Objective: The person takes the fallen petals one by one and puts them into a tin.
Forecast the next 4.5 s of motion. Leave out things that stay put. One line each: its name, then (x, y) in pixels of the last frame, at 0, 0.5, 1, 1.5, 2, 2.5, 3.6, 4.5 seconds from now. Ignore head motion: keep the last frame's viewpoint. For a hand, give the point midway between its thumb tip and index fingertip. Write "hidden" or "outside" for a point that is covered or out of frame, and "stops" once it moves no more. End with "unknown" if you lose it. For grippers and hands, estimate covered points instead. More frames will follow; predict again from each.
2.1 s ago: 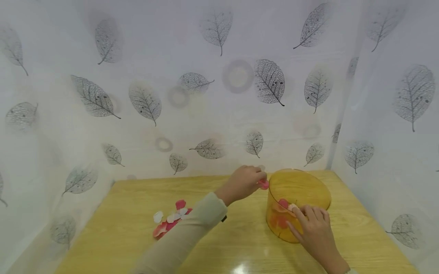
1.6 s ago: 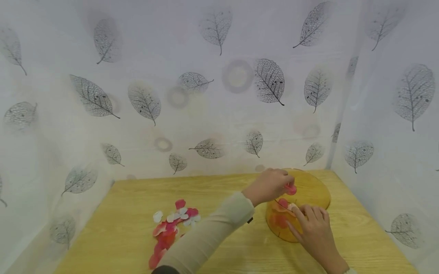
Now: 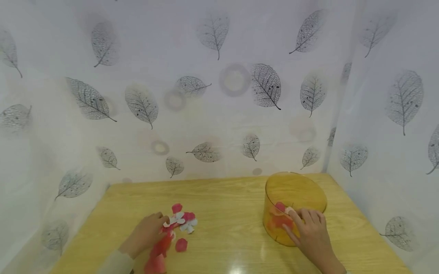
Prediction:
red-orange petal: hidden hidden hidden hidden hidden (159, 231) (213, 185) hidden
left hand: (168, 231) (167, 237) (168, 238) (165, 235) (163, 235) (160, 231) (215, 186) (291, 191)

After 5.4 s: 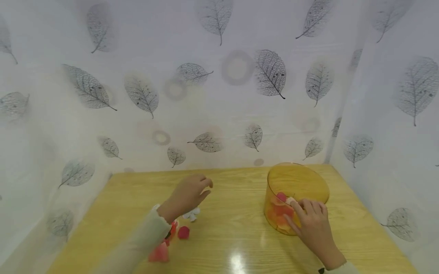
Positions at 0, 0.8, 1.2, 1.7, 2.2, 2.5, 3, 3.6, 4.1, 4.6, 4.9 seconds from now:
deep pink round petal: (184, 233) (184, 233) (186, 231) (189, 227) (215, 202) (244, 187) (286, 174) (289, 190) (279, 194) stops
left hand: (211, 193) (183, 232) (187, 234) (189, 228) (215, 205) (245, 190) (286, 177) (293, 184) (290, 184) (248, 178) (209, 185)

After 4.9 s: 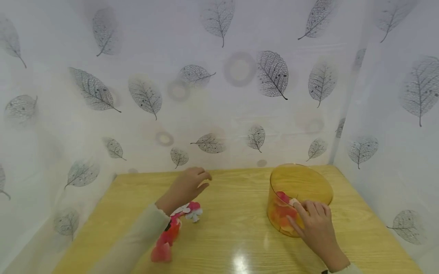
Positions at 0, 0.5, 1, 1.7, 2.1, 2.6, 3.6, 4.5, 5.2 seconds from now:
white petal: (173, 211) (173, 211) (173, 208) (180, 197) (203, 188) (257, 177) hidden hidden hidden
left hand: (211, 185) (175, 208) (174, 210) (179, 197) (202, 187) (256, 173) (278, 172) (172, 200) (157, 221)

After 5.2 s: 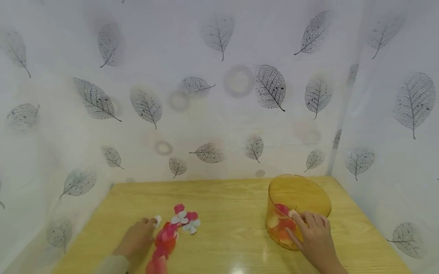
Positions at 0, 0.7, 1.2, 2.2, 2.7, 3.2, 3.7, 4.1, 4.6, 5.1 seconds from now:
white petal: (157, 220) (158, 222) (158, 223) (158, 220) (157, 217) (197, 197) (256, 191) (273, 192) (284, 189) hidden
left hand: (154, 231) (154, 233) (156, 226) (158, 223) (159, 219) (200, 199) (258, 192) (276, 192) (288, 190) (294, 201)

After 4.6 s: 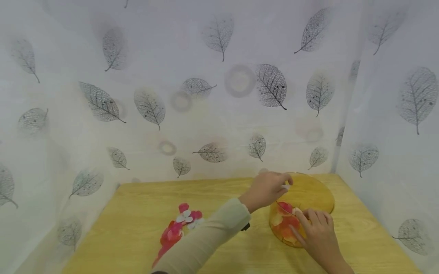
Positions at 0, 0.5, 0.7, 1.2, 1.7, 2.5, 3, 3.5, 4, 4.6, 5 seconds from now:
pink petal: (196, 215) (196, 215) (196, 215) (196, 215) (196, 215) (196, 215) (198, 213) (198, 210) (203, 196) (236, 177) (271, 175)
left hand: (290, 188) (296, 199) (296, 199) (279, 196) (221, 190) (197, 217) (198, 215) (199, 212) (205, 199) (239, 180) (273, 179)

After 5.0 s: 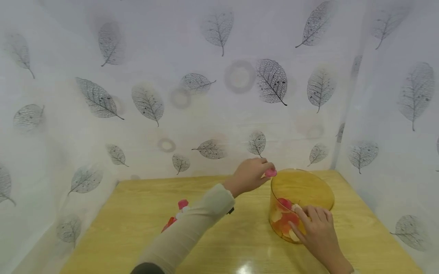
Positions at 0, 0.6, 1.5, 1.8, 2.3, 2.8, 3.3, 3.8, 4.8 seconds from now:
pink petal: (271, 173) (302, 186) (291, 207) (291, 207) hidden hidden hidden hidden hidden
left hand: (272, 176) (304, 189) (293, 187) (269, 185) (238, 190) (203, 204) (191, 209) (186, 212) (187, 209)

